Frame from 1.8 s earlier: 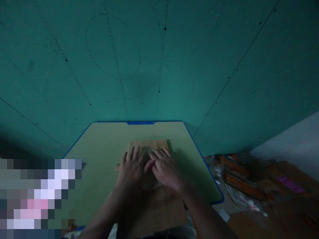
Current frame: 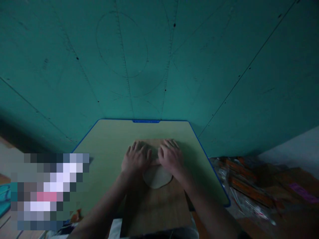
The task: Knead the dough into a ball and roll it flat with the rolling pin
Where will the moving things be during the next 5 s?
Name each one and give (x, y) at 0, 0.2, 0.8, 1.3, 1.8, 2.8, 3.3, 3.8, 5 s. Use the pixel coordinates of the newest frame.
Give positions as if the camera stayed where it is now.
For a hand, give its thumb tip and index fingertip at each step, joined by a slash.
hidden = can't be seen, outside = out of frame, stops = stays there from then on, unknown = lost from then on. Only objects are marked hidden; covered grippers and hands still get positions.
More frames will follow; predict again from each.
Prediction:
wooden rolling pin: (152, 163) (152, 154) (155, 173) (151, 161) (152, 166) (152, 158) (149, 172) hidden hidden
left hand: (149, 151)/(148, 148) (149, 140)/(147, 140) (153, 179)/(150, 165) (150, 153)/(146, 147) (153, 163)/(149, 150) (154, 151)/(150, 145) (149, 182)/(149, 169) unknown
right hand: (159, 148)/(158, 146) (159, 137)/(158, 139) (164, 172)/(161, 160) (158, 147)/(159, 143) (160, 157)/(159, 147) (157, 148)/(156, 142) (169, 168)/(161, 162) (151, 175)/(144, 162) (153, 178)/(151, 161)

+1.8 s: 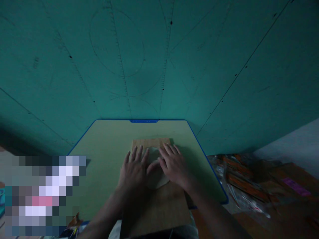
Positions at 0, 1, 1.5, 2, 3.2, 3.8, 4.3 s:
wooden rolling pin: (151, 165) (150, 157) (148, 172) hidden hidden (159, 159) (163, 159)
left hand: (152, 162)/(148, 150) (152, 150)/(149, 144) (149, 182)/(148, 168) unknown
right hand: (159, 156)/(158, 147) (156, 148)/(155, 141) (168, 168)/(160, 162) (150, 174)/(143, 161) (152, 178)/(149, 161) (169, 162)/(164, 151) (160, 186)/(160, 162)

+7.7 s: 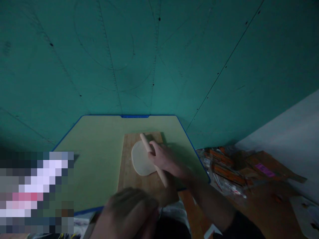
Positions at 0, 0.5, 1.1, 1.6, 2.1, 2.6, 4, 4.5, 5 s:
wooden rolling pin: (154, 158) (152, 156) (156, 155) (135, 164) (146, 159) (152, 158) (136, 169) (140, 168) (151, 160)
right hand: (151, 152)/(149, 147) (137, 140)/(134, 135) (147, 140)/(141, 135) (119, 145)/(115, 144) (133, 144)/(129, 137) (142, 142)/(137, 135) (121, 154)/(117, 147) (125, 152)/(123, 143) (147, 146)/(142, 136)

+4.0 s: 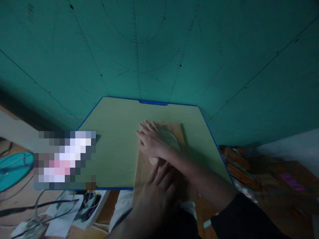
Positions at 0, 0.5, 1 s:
wooden rolling pin: (154, 158) (158, 157) (169, 152)
left hand: (182, 198)/(182, 177) (184, 192)/(185, 171) (199, 185)/(196, 179)
right hand: (139, 141)/(135, 132) (143, 139)/(141, 129) (165, 136)/(160, 124)

